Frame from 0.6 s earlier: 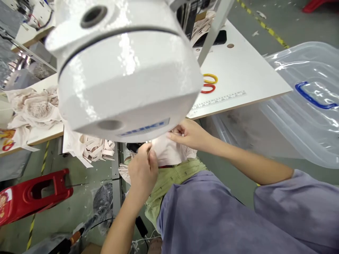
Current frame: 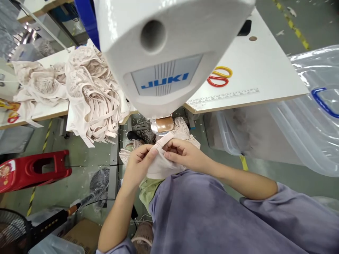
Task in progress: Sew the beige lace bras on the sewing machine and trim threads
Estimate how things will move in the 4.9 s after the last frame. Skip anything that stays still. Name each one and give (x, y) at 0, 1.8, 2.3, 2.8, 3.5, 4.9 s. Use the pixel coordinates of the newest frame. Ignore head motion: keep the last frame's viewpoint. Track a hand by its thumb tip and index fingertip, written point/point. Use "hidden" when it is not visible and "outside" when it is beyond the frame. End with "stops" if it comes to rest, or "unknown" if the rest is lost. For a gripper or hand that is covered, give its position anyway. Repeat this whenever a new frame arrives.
beige lace bra: (163, 159) (181, 144) (177, 148) (174, 151) stops
right hand: (163, 154)/(162, 152) (191, 204)/(200, 203) unknown

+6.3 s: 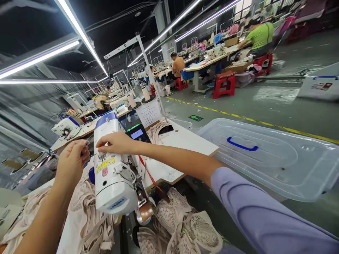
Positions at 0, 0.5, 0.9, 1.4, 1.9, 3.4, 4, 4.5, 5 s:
orange bobbin: (124, 156) (104, 154) stops
left hand: (88, 143)/(87, 146) (91, 152)/(93, 153) (84, 167)/(87, 171) (63, 181)/(62, 186) (61, 178)/(64, 181) (81, 161)/(79, 169) (94, 167)/(87, 177) (82, 194)/(81, 201) (131, 249)/(130, 248)
right hand: (99, 151)/(98, 148) (95, 147)/(94, 144) (103, 151)/(105, 150) (95, 153)/(96, 152) (98, 156)/(104, 154) (95, 157)/(98, 157) (96, 163)/(97, 160) (90, 166)/(91, 162) (136, 205)/(134, 196)

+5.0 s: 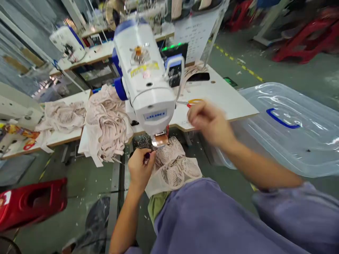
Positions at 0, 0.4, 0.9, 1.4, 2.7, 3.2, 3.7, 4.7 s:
metal bobbin case: (148, 156) (168, 164) (168, 162) (169, 161) (171, 159) (161, 166) (165, 164) (173, 161)
small tool on red cord: (171, 136) (171, 136) (171, 136) (171, 136) (171, 136) (184, 136) hidden hidden
left hand: (152, 154)/(150, 153) (171, 165)/(169, 157) (165, 156)/(163, 148) (167, 153)/(167, 147) (172, 159)/(170, 158) (159, 162)/(161, 158) (167, 159)/(165, 148) (179, 163)/(172, 146)
right hand: (169, 122)/(165, 115) (168, 163)/(166, 163) (168, 164)/(169, 161) (169, 164)/(168, 158) (169, 157)/(170, 158) (174, 123)/(171, 125) unknown

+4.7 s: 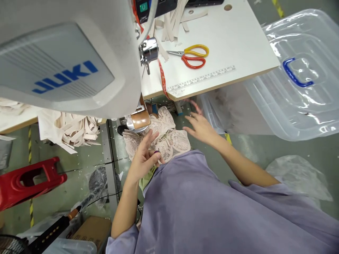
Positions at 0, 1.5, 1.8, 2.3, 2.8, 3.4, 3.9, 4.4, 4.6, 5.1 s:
metal bobbin case: (152, 152) (152, 146) (152, 147) (151, 147) (151, 147) (151, 146) stops
left hand: (160, 154)/(152, 129) (155, 148)/(150, 145) (154, 148)/(151, 145) (155, 149)/(151, 146) (154, 148)/(151, 145) (155, 148)/(150, 145) (155, 148)/(150, 145) (156, 148)/(151, 145) (157, 148)/(153, 145) (153, 145)/(152, 142)
right hand: (182, 127)/(183, 121) (156, 143)/(158, 148) (155, 143)/(158, 148) (154, 144)/(157, 148) (154, 143)/(157, 147) (155, 143)/(157, 147) (155, 144)/(157, 148) (155, 143)/(158, 147) (155, 143)/(157, 147) (159, 137)/(157, 138)

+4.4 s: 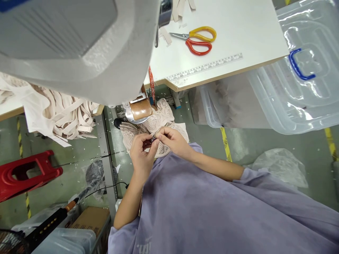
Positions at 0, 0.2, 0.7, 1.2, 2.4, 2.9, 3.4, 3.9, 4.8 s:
beige lace bra: (166, 147) (166, 147) (166, 147) (166, 147) (154, 150) (156, 154) (173, 152) (181, 143) (204, 147)
left hand: (157, 141)/(152, 137) (158, 141)/(153, 138) (153, 137)/(152, 135) (142, 112)/(136, 112) (128, 112)/(121, 107) (144, 138)/(142, 131) (146, 155)/(141, 162) (115, 150)/(115, 151) unknown
right hand: (156, 135)/(158, 140) (156, 135)/(158, 139) (160, 129)/(157, 130) (142, 113)/(142, 112) (158, 146)/(154, 136) (157, 136)/(156, 137) (212, 107)/(214, 110) outside/(246, 8) outside

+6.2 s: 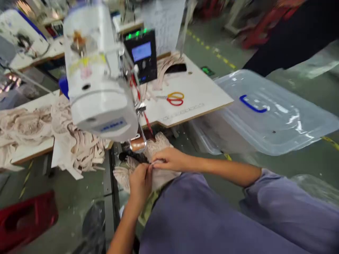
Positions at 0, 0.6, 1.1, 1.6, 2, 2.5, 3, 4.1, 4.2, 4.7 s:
beige lace bra: (162, 176) (158, 176) (158, 182) (160, 179) (154, 179) (157, 171) (156, 171) (152, 159) (152, 158) (148, 159)
left hand: (152, 171)/(153, 174) (148, 169)/(152, 172) (147, 175)/(149, 174) (149, 171)/(149, 173) (144, 168)/(146, 171) (145, 169)/(148, 166) (148, 167)/(149, 167) (134, 159)/(139, 152) (133, 159)/(139, 152) (131, 158)/(138, 149)
right hand: (155, 171)/(153, 170) (152, 165)/(154, 168) (156, 180)/(156, 182) (152, 174)/(153, 178) (150, 173)/(151, 177) (150, 159)/(153, 162) (153, 164)/(152, 167) (142, 146)/(150, 147) (142, 146)/(149, 148) (144, 147)/(139, 147)

